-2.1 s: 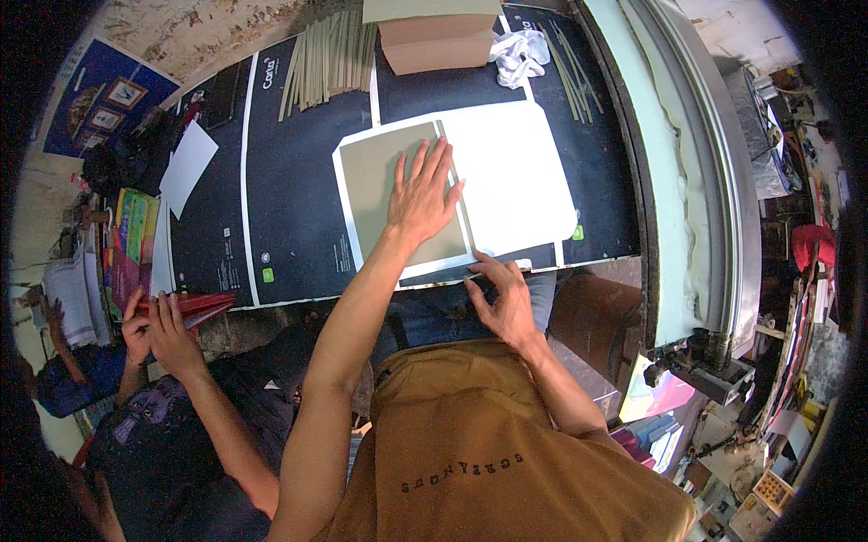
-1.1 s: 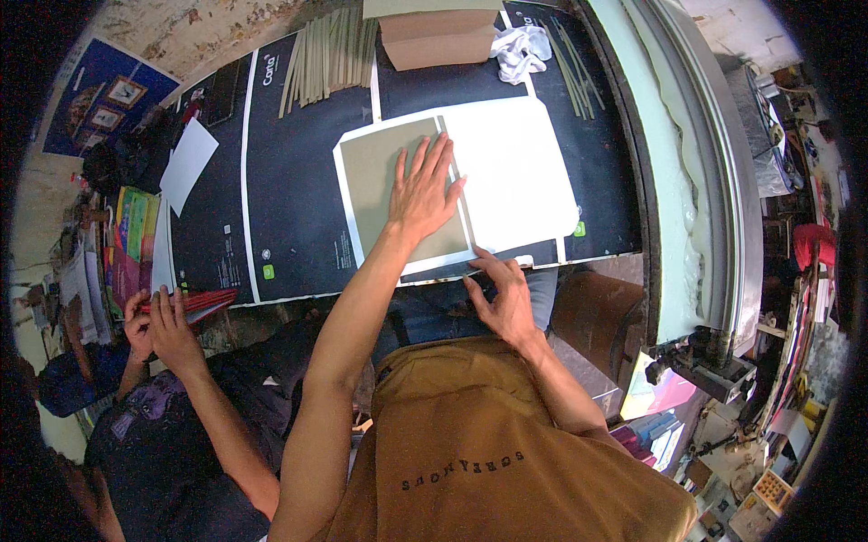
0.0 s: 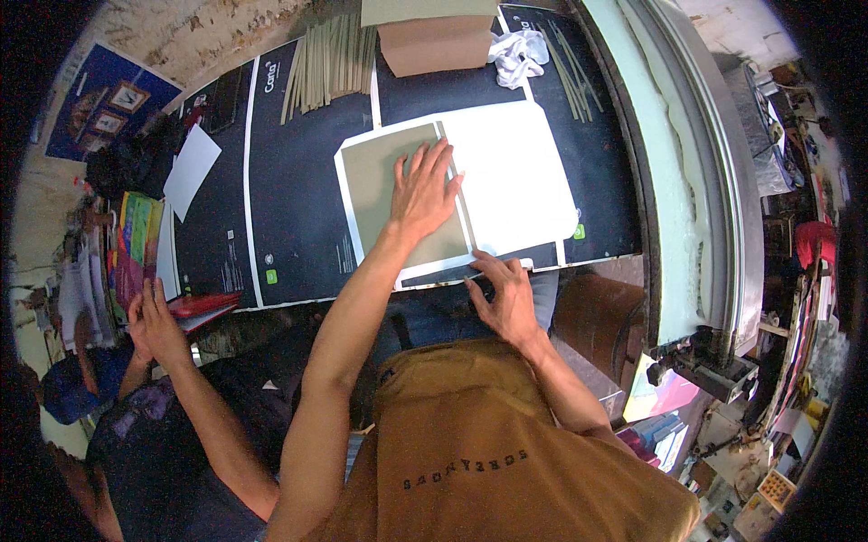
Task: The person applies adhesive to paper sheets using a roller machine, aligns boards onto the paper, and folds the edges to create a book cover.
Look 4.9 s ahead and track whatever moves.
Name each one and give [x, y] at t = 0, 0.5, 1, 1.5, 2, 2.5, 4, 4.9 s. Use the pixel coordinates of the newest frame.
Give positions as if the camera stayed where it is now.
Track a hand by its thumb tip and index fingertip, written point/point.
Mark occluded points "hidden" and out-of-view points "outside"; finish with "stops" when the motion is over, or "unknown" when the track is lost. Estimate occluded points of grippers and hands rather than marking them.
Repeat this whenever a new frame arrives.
grey cover board: [429, 8] [429, 8] outside [606, 141] [540, 152] [519, 163] [504, 171] [503, 172]
left hand: [457, 177]/[445, 143] [451, 164]/[440, 136] [376, 24]/outside [446, 100]/[481, 74] [442, 171]/[427, 145] [458, 192]/[443, 170] unknown
right hand: [474, 284]/[476, 264] [474, 282]/[477, 261] [518, 287]/[520, 274] [596, 212]/[646, 169] [579, 168]/[594, 171] [561, 167]/[577, 166] [543, 181]/[563, 170] [542, 182]/[565, 168]

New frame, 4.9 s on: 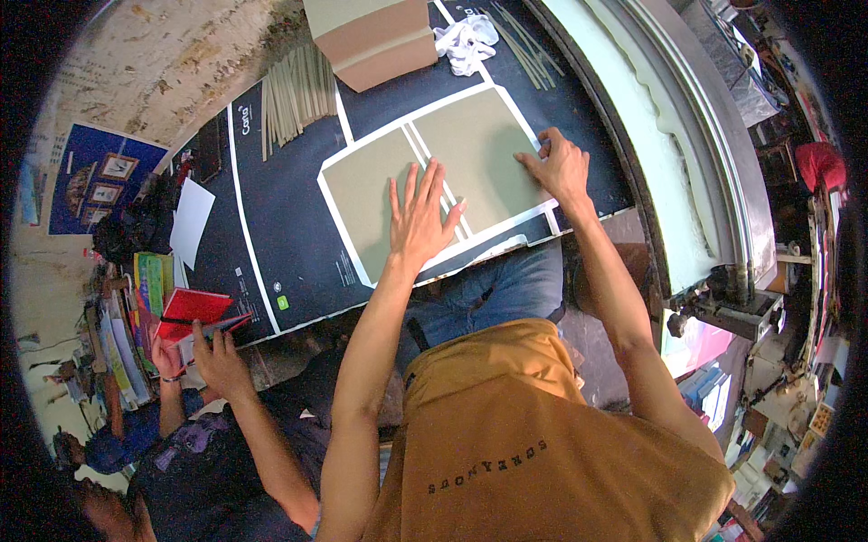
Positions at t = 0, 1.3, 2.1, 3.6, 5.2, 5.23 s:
right hand: [521, 159]/[541, 140] [526, 157]/[547, 132] [526, 155]/[547, 132] [457, 163]/[475, 122] [452, 151]/[471, 114] [453, 152]/[472, 114]

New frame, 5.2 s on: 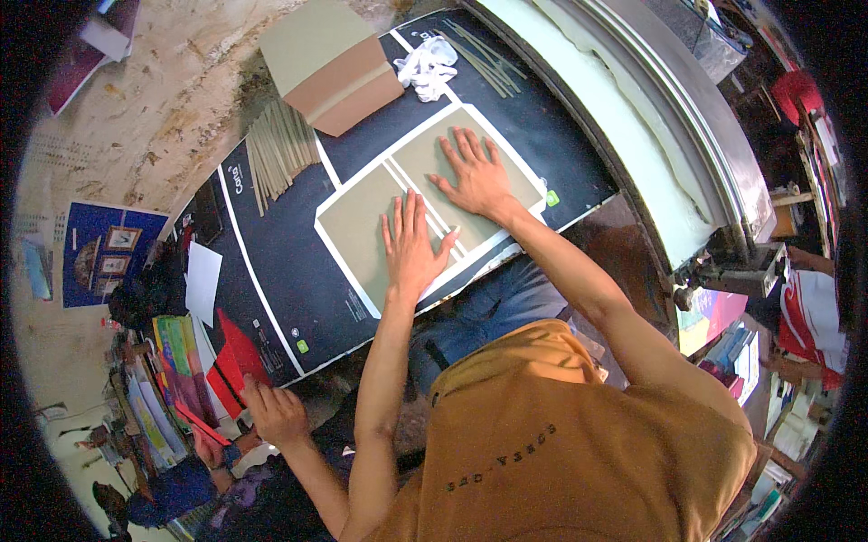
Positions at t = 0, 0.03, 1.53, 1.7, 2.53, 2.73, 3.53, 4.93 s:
white cover paper with colourful printed side: [429, 209] [429, 209] [438, 190] [433, 189] [437, 199] [441, 208] [432, 217] [437, 221]
left hand: [453, 233]/[417, 196] [454, 233]/[418, 196] [404, 169]/[385, 148] [405, 164]/[388, 140] [414, 173]/[392, 162] [416, 180]/[396, 169] [399, 181]/[377, 156] [438, 139]/[438, 137]
right hand: [434, 177]/[445, 137] [435, 177]/[446, 137] [441, 128]/[417, 114] [440, 134]/[421, 118] [433, 144]/[430, 112] [425, 155]/[426, 119] [400, 181]/[398, 164] [454, 160]/[466, 157]

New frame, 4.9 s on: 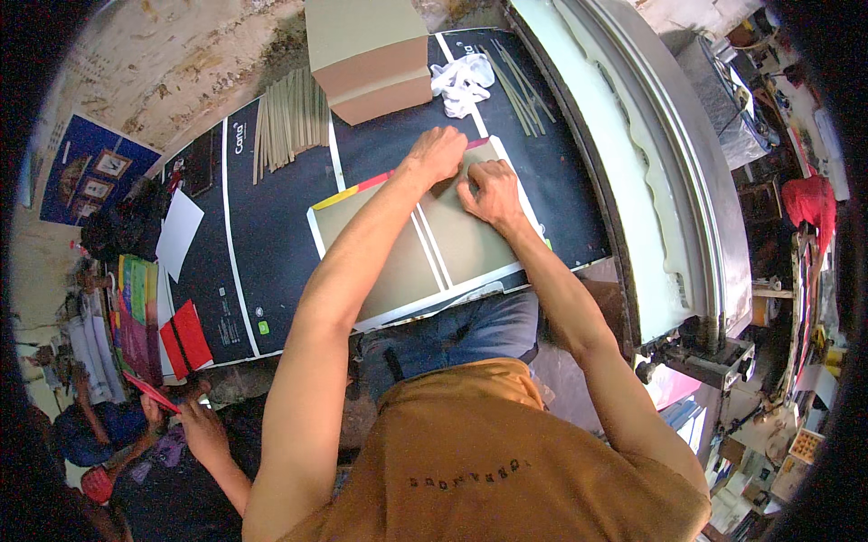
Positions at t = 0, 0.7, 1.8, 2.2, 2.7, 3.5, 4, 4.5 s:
white cover paper with colourful printed side: [427, 237] [423, 234] [425, 237] [421, 233] [425, 233] [422, 233] [425, 230] [410, 215]
grey cover board: [376, 255] [376, 255] [376, 255] [376, 255] [376, 255] [376, 255] [376, 255] [357, 230]
narrow grey spine strip: [427, 237] [427, 237] [427, 237] [427, 237] [427, 237] [427, 237] [427, 237] [409, 217]
left hand: [450, 155]/[451, 154] [454, 181]/[448, 172] [401, 197]/[390, 164] [363, 221]/[333, 191] [413, 189]/[387, 151] [396, 210]/[369, 173] [357, 220]/[325, 203] [406, 259]/[388, 226]
right hand: [461, 181]/[474, 182] [460, 170]/[462, 142] [407, 191]/[411, 157] [440, 173]/[455, 133] [445, 174]/[463, 138] [433, 179]/[449, 140] [460, 166]/[475, 139] [444, 245]/[419, 201]

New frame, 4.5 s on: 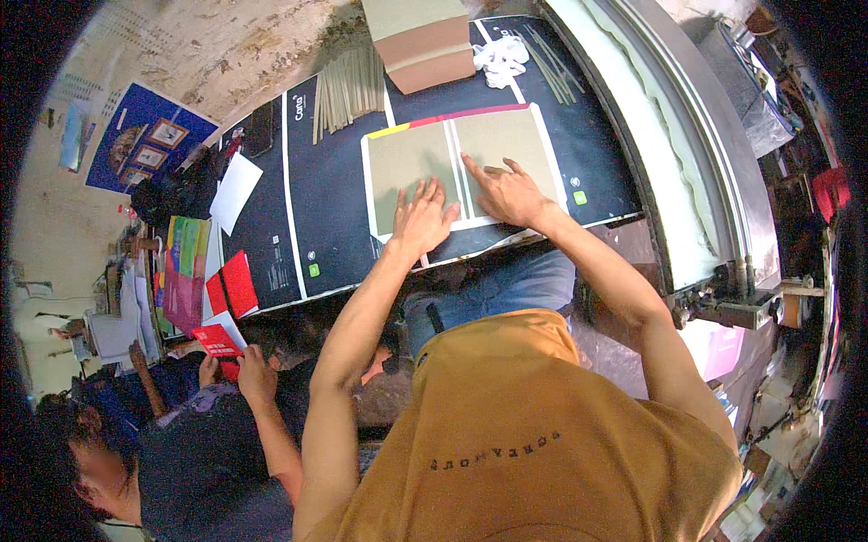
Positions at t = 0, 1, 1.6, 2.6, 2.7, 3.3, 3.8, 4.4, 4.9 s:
left hand: [455, 209]/[438, 181] [453, 233]/[464, 216] [497, 228]/[490, 185] [492, 192]/[489, 173] [479, 204]/[469, 164] [446, 211]/[442, 183] [426, 202]/[414, 180] [467, 217]/[447, 178] [478, 259]/[468, 221]
right hand: [490, 197]/[467, 156] [490, 224]/[461, 189] [540, 214]/[527, 166] [512, 176]/[514, 151] [513, 175]/[514, 151] [467, 190]/[483, 156] [477, 187]/[482, 155] [480, 182]/[483, 154] [486, 246]/[480, 217]

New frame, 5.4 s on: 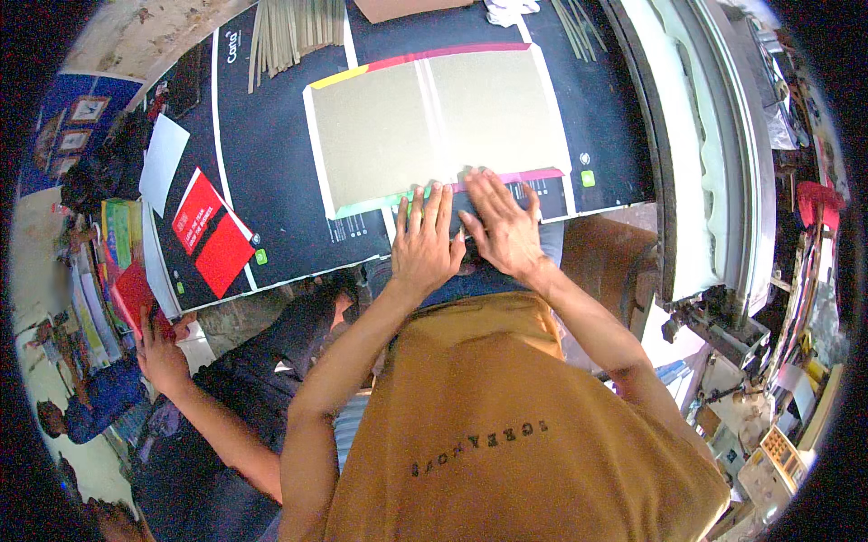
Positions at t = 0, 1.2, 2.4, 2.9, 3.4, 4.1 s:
white cover paper with colourful printed side: [437, 122] [434, 126] [435, 118] [435, 179] [436, 186] [442, 165]
grey cover board: [370, 133] [371, 137] [375, 133] [376, 145] [379, 156] [391, 138]
grey cover board: [498, 114] [493, 112] [501, 108] [491, 210] [490, 217] [498, 202]
narrow grey spine strip: [435, 121] [435, 123] [439, 117] [435, 180] [436, 187] [443, 169]
left hand: [460, 233]/[446, 188] [394, 174]/[373, 145] [489, 137]/[453, 91] [356, 196]/[310, 193] unknown
right hand: [470, 214]/[471, 173] [491, 143]/[501, 97] [463, 71]/[478, 21] [429, 114]/[442, 58] [374, 118]/[393, 52] [403, 70]/[397, 53]

